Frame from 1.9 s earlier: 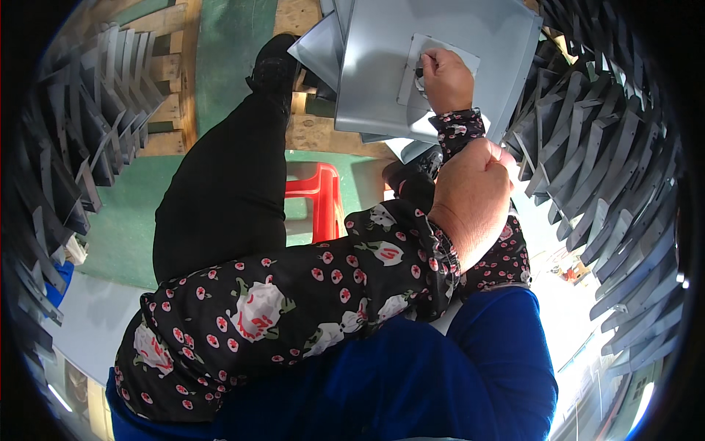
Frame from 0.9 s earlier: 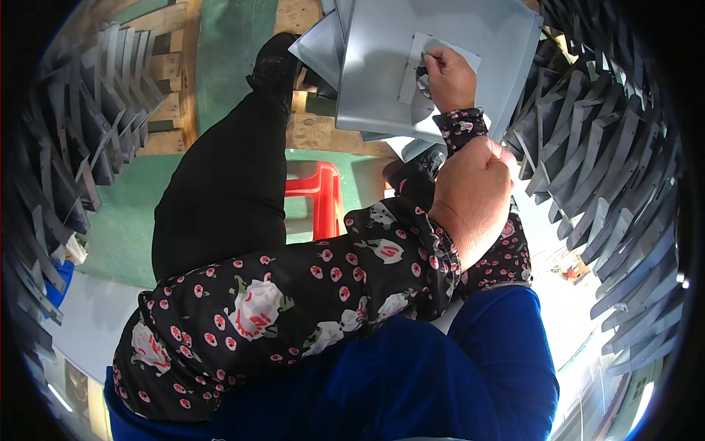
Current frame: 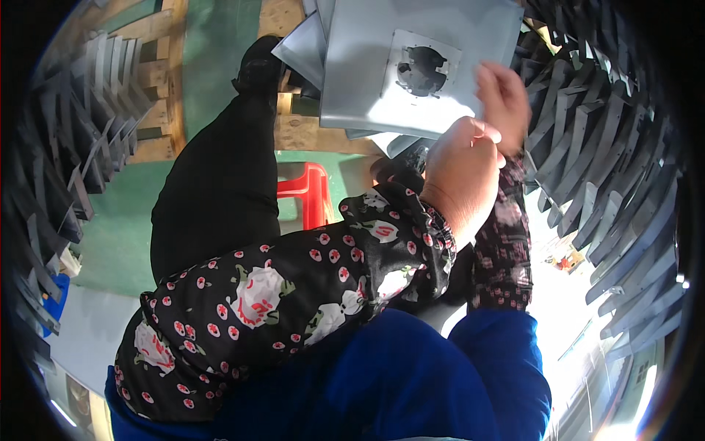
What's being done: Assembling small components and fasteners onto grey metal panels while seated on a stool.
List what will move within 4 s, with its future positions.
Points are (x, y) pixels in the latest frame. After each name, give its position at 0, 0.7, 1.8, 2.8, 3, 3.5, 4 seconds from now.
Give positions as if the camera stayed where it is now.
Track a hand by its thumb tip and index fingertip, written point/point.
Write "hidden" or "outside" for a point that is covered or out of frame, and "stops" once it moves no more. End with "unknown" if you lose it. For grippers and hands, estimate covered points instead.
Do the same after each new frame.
left hand: (490, 141)/(499, 143) (483, 144)/(488, 155) (491, 174)/(502, 175) (473, 150)/(481, 141) (479, 147)/(488, 144) (487, 160)/(497, 163) (485, 160)/(495, 163)
right hand: (481, 72)/(484, 68) (480, 173)/(486, 161) (418, 69)/(418, 64) (480, 166)/(487, 154) (492, 130)/(494, 119) (421, 65)/(420, 62) unknown

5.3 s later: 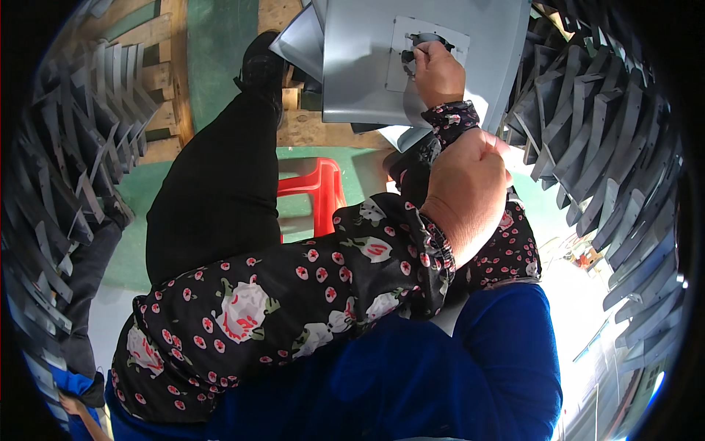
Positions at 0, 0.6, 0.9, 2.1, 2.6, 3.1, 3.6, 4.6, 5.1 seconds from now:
grey metal panel with round cutout: (423, 47) (423, 47) (423, 47) (471, 31) outside hidden hidden hidden hidden
left hand: (498, 156)/(508, 160) (507, 162)/(517, 165) outside (396, 18)/(373, 17) outside unknown
right hand: (417, 50)/(421, 49) (420, 50)/(431, 47) (521, 102)/(520, 106) (517, 123)/(513, 121) (582, 86)/(568, 78) unknown

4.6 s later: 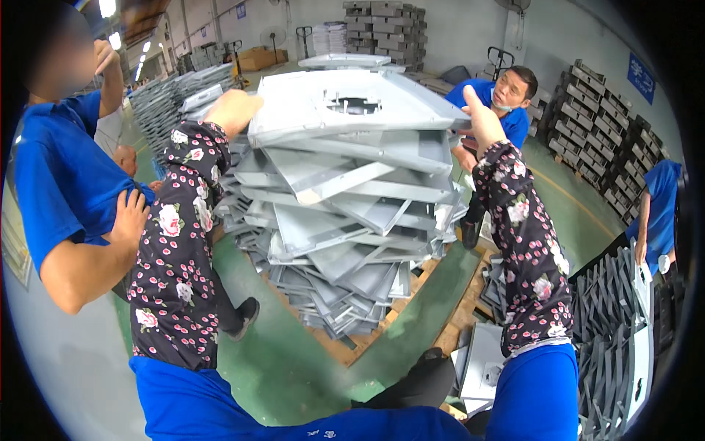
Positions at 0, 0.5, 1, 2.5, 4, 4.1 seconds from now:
left hand: (254, 104)/(248, 103) (245, 103)/(240, 121) (209, 186)/(213, 186) outside (511, 413)/(512, 419) (511, 412)/(513, 418)
right hand: (467, 91)/(463, 111) (467, 123)/(453, 138) (532, 285)/(521, 289) outside (497, 392)/(497, 392) (497, 392)/(497, 392)

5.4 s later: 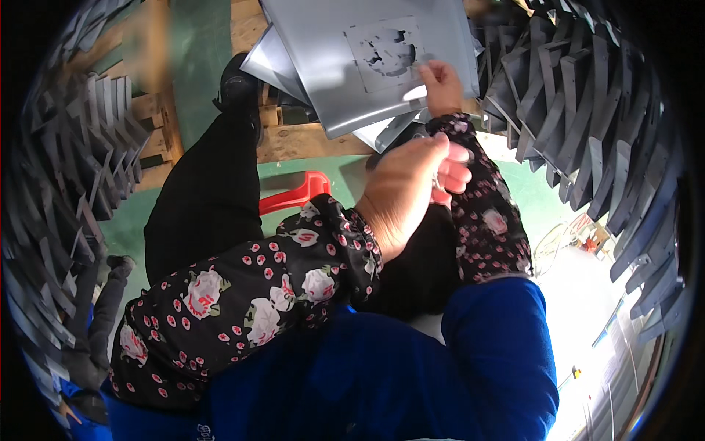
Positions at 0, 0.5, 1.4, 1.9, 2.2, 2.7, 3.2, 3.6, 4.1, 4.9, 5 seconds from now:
left hand: (442, 139)/(462, 159) (433, 129)/(455, 141) (447, 167)/(454, 183) stops
right hand: (423, 67)/(429, 67) (438, 159)/(442, 145) (390, 83)/(392, 81) (390, 81)/(392, 80) (387, 80)/(390, 79) (387, 77)/(391, 75) (386, 75)/(390, 74) (455, 146)/(466, 132) (416, 161)/(415, 149) (423, 64)/(421, 60) (396, 56)/(394, 53)

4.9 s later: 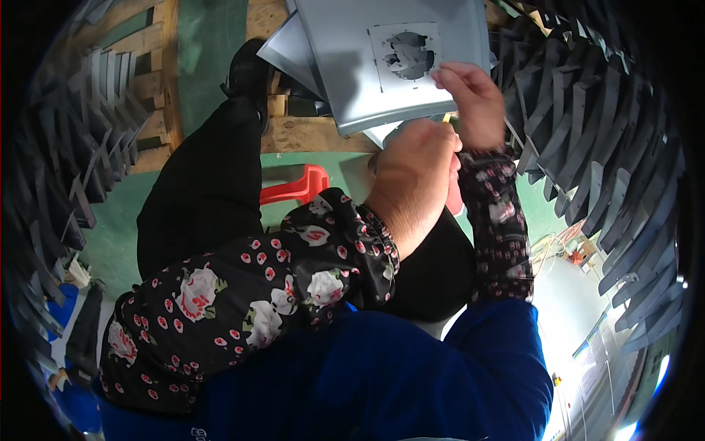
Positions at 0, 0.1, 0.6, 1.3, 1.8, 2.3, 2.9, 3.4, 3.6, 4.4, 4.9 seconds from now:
left hand: (449, 126)/(460, 151) (451, 140)/(460, 159) (458, 154)/(460, 169) (460, 154)/(462, 170) (462, 157)/(461, 172) (461, 154)/(464, 173) (456, 154)/(458, 173) (435, 92)/(465, 121) (441, 97)/(467, 122) (429, 109)/(453, 134) (448, 113)/(464, 141)
right hand: (445, 72)/(442, 68) (415, 60)/(413, 57) (401, 55)/(402, 52) unknown

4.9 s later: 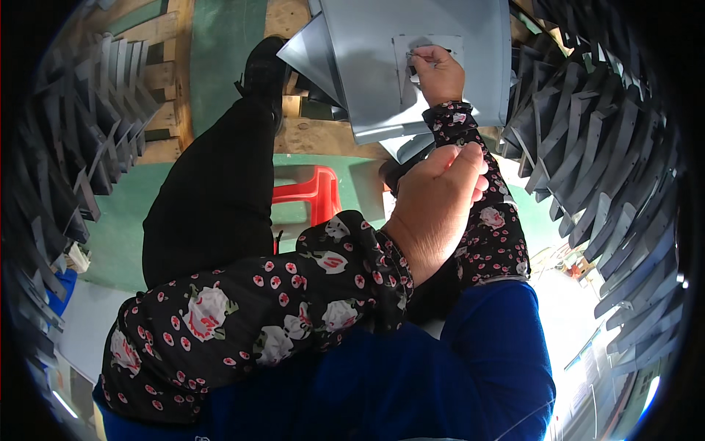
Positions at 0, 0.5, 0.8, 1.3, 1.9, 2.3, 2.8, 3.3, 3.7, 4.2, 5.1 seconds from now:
left hand: (477, 141)/(486, 167) (479, 144)/(487, 170) (478, 146)/(485, 172) (484, 141)/(489, 167) (473, 152)/(482, 161) (484, 161)/(488, 174) stops
right hand: (416, 57)/(417, 54) (412, 55)/(416, 52) (408, 53)/(412, 55) (430, 57)/(436, 54) (464, 187)/(473, 178) (472, 101)/(471, 95) (453, 66)/(454, 63) (454, 66)/(455, 64) (448, 63)/(453, 65) (446, 60)/(451, 64) (473, 70)/(478, 69)

